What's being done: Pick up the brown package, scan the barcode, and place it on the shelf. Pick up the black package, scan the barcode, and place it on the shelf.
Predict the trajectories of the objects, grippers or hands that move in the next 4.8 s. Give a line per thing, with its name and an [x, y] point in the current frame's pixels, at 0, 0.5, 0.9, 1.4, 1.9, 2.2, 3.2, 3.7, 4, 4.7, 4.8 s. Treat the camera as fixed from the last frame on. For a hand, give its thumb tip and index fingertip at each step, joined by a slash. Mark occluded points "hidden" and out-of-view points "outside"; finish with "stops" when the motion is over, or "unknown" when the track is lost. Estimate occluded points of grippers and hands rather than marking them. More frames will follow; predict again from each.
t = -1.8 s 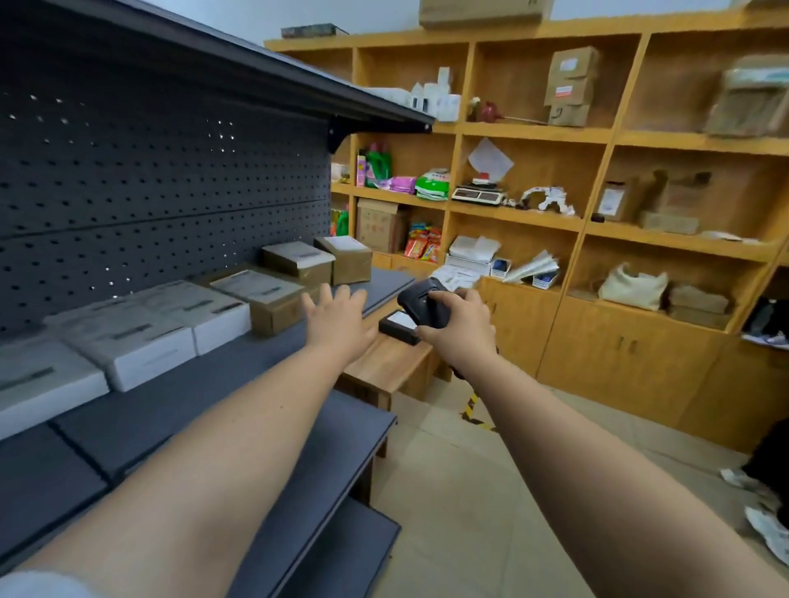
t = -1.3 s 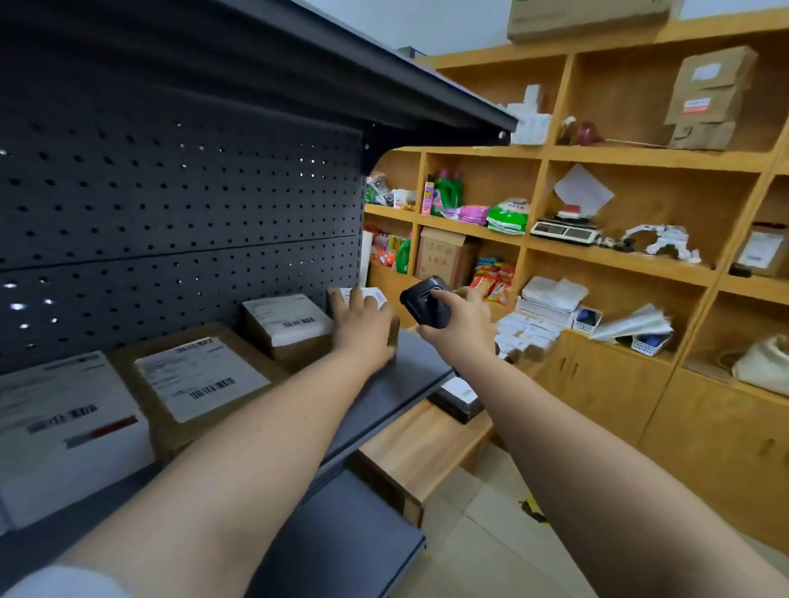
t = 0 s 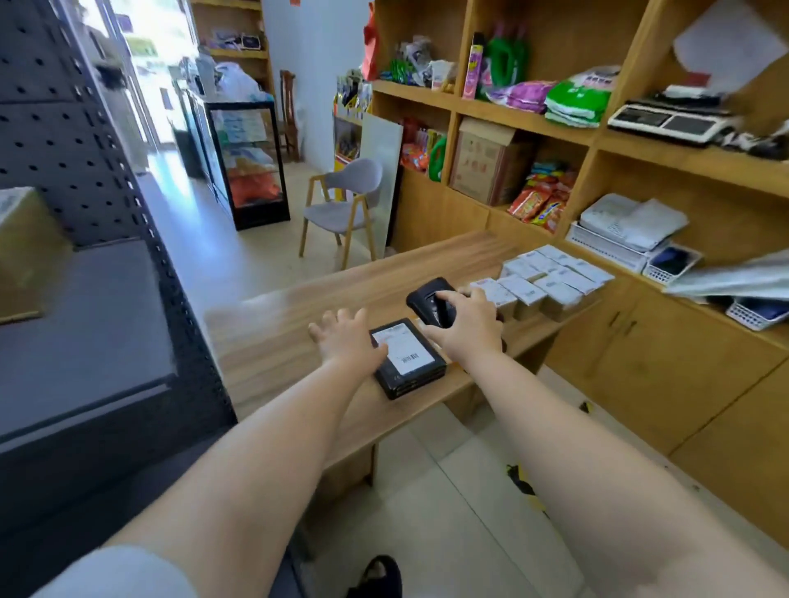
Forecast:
black handheld barcode scanner: [435, 305] [425, 316] [423, 314] [424, 303] [415, 327] [414, 332] outside outside hidden hidden hidden
black box with white label: [404, 355] [404, 355] [404, 354] [404, 345] [368, 333] [362, 339] outside hidden hidden hidden hidden
left hand: [385, 343]/[364, 318] [412, 354]/[364, 365] [420, 357]/[377, 373] [400, 358]/[390, 367] [393, 356]/[365, 367] [388, 362]/[359, 376] outside outside unknown
right hand: [425, 325]/[437, 293] [422, 328]/[425, 309] [426, 323]/[420, 309] [430, 310]/[416, 298] [428, 335]/[402, 323] [427, 339]/[401, 329] outside outside unknown

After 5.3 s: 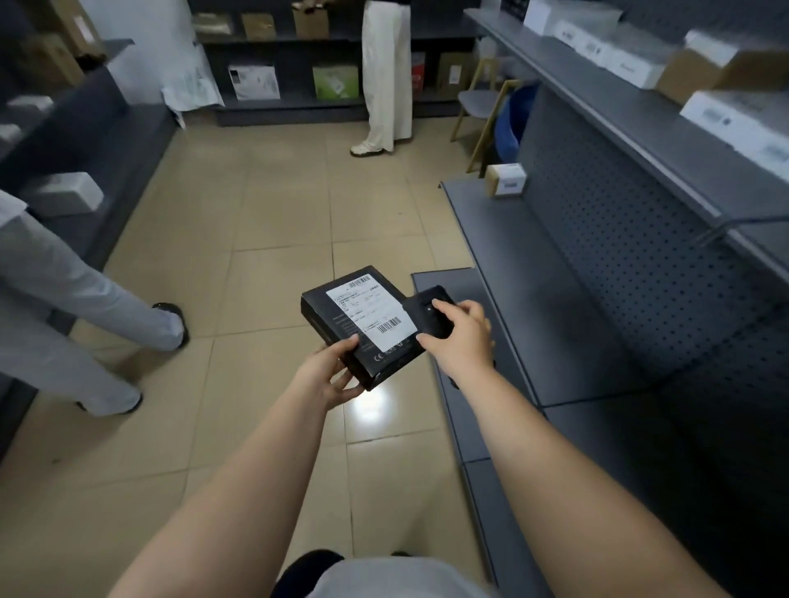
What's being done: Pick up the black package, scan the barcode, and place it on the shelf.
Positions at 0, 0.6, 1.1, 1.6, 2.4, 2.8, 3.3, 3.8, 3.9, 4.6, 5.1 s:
black handheld barcode scanner: [433, 314] [445, 170] [485, 168] [493, 189] [498, 202] [503, 203] [472, 271] [441, 480] [438, 556] hidden hidden
black box with white label: [366, 322] [402, 164] [459, 147] [479, 167] [500, 173] [506, 169] [505, 169] hidden hidden hidden hidden
left hand: [363, 341]/[352, 345] [397, 184]/[392, 189] [449, 171]/[449, 171] [471, 190]/[470, 194] [471, 205]/[491, 209] [470, 206]/[490, 209] [465, 267]/[489, 272] [463, 444]/[508, 475] [472, 505]/[520, 545] unknown
right hand: [422, 335]/[432, 303] [432, 181]/[449, 166] [472, 174]/[490, 167] [479, 189]/[501, 190] [487, 198]/[507, 204] [493, 198]/[512, 206] [465, 260]/[479, 280] [433, 450]/[452, 504] [434, 517]/[450, 587] unknown

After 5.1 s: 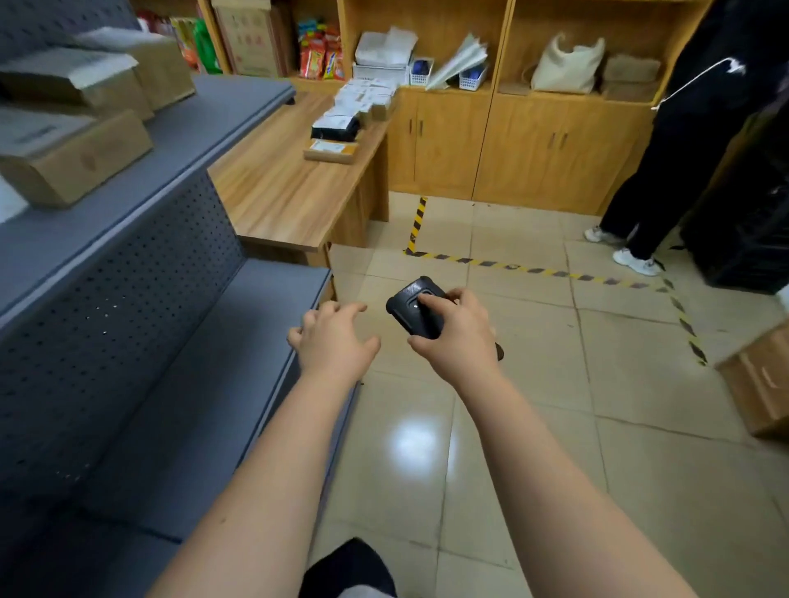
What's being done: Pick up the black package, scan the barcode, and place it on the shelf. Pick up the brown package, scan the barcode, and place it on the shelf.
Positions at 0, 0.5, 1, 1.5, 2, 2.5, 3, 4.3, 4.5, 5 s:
black handheld barcode scanner: [419, 309] [405, 143] [380, 114] [341, 115] [316, 111] [319, 108] [324, 114] [372, 225] [376, 274] [313, 548]
flat brown package with orange tape: [330, 150] [330, 150] [330, 150] [330, 150] [330, 147] [323, 136] [314, 126] [411, 266] [420, 309] [415, 594]
left hand: [376, 332]/[363, 302] [380, 154]/[367, 140] [367, 126]/[352, 125] [342, 139]/[320, 154] [348, 141]/[324, 158] [334, 133]/[321, 142] [325, 126]/[315, 127] [418, 254]/[420, 272] [425, 299]/[427, 310] [414, 546]/[434, 588]
right hand: [412, 334]/[419, 295] [401, 157]/[405, 136] [380, 121]/[378, 109] [344, 121]/[336, 112] [323, 116]/[311, 111] [330, 111]/[314, 109] [334, 116]/[319, 114] [390, 224]/[363, 231] [396, 271]/[366, 283] [342, 524]/[288, 580]

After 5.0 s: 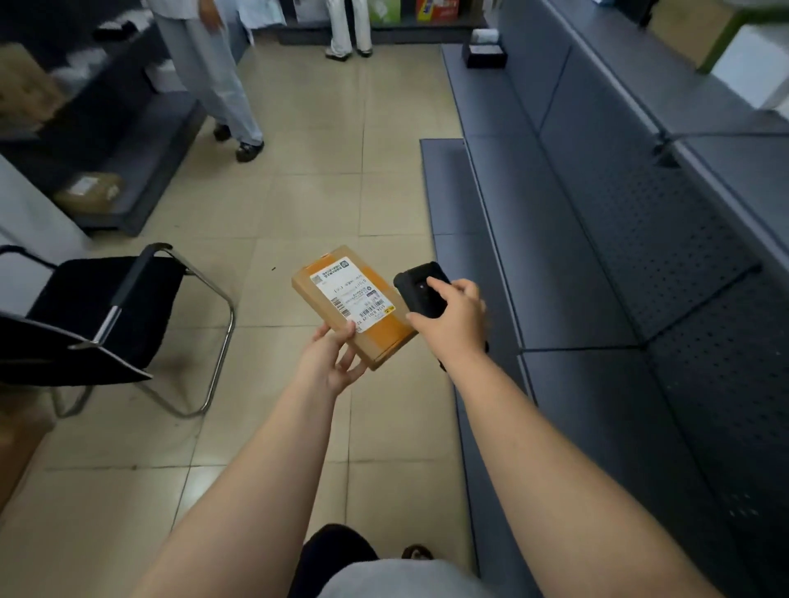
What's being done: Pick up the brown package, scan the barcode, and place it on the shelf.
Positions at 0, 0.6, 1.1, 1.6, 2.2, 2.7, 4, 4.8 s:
black handheld barcode scanner: [424, 292] [387, 104] [408, 35] [422, 8] [464, 18] [468, 48] [478, 53] [457, 64]
flat brown package with orange tape: [354, 305] [343, 114] [376, 39] [394, 9] [446, 19] [459, 43] [486, 43] [478, 29]
left hand: [358, 326]/[342, 318] [341, 131]/[333, 130] [372, 51]/[368, 55] [389, 19]/[386, 20] [439, 29]/[440, 34] [453, 55]/[456, 62] [462, 69]/[474, 73] [452, 73]/[469, 74]
right hand: [410, 309]/[431, 274] [377, 113]/[392, 96] [399, 42]/[412, 30] [413, 12]/[427, 5] [454, 20]/[469, 17] [458, 47]/[473, 50] [471, 51]/[482, 55] [453, 63]/[461, 67]

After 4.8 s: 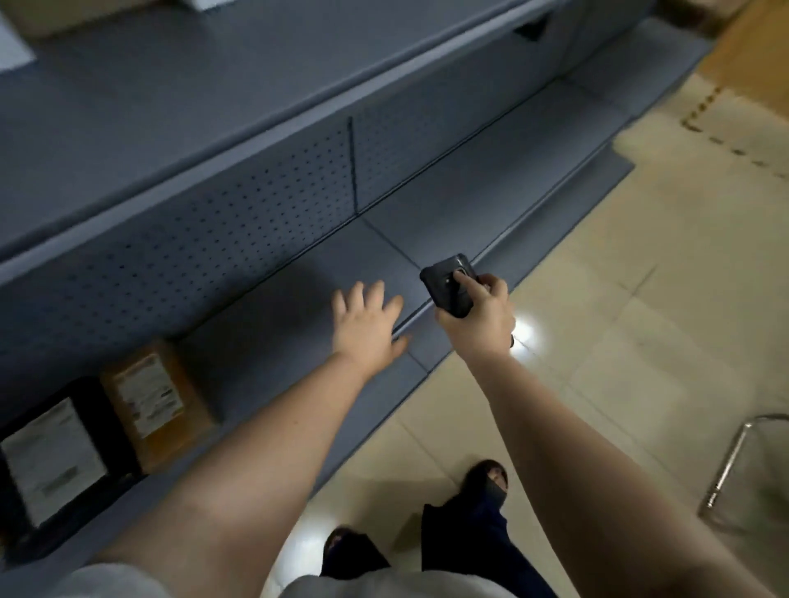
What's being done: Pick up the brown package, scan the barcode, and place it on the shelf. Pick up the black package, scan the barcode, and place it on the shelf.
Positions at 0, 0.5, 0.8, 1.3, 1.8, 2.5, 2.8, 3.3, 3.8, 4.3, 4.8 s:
black handheld barcode scanner: [451, 286] [771, 203] outside outside outside outside outside outside outside outside outside
left hand: [406, 336]/[395, 297] [721, 216]/[702, 178] [785, 149]/[769, 120] outside outside outside outside outside outside outside outside
right hand: [437, 306]/[456, 272] [753, 223]/[775, 193] outside outside outside outside outside outside outside outside outside

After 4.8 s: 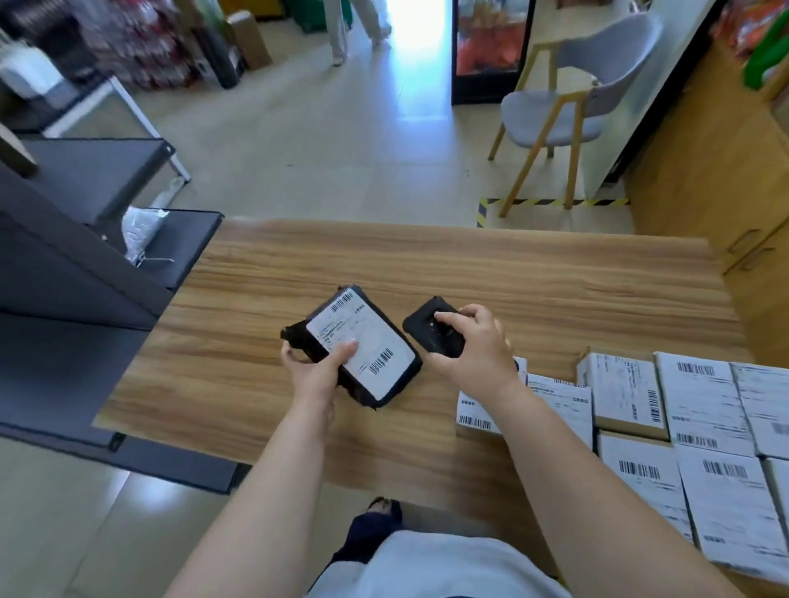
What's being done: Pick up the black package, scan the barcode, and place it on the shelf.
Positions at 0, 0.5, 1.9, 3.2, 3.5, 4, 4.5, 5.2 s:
black handheld barcode scanner: [435, 328] [395, 356] outside outside outside outside outside outside
black plastic-wrapped package with white label: [357, 345] [296, 321] outside outside outside outside outside outside
left hand: [356, 348]/[305, 339] [308, 323]/[252, 313] outside outside outside outside outside outside
right hand: [429, 352]/[436, 312] [400, 379]/[381, 338] outside outside outside outside outside outside

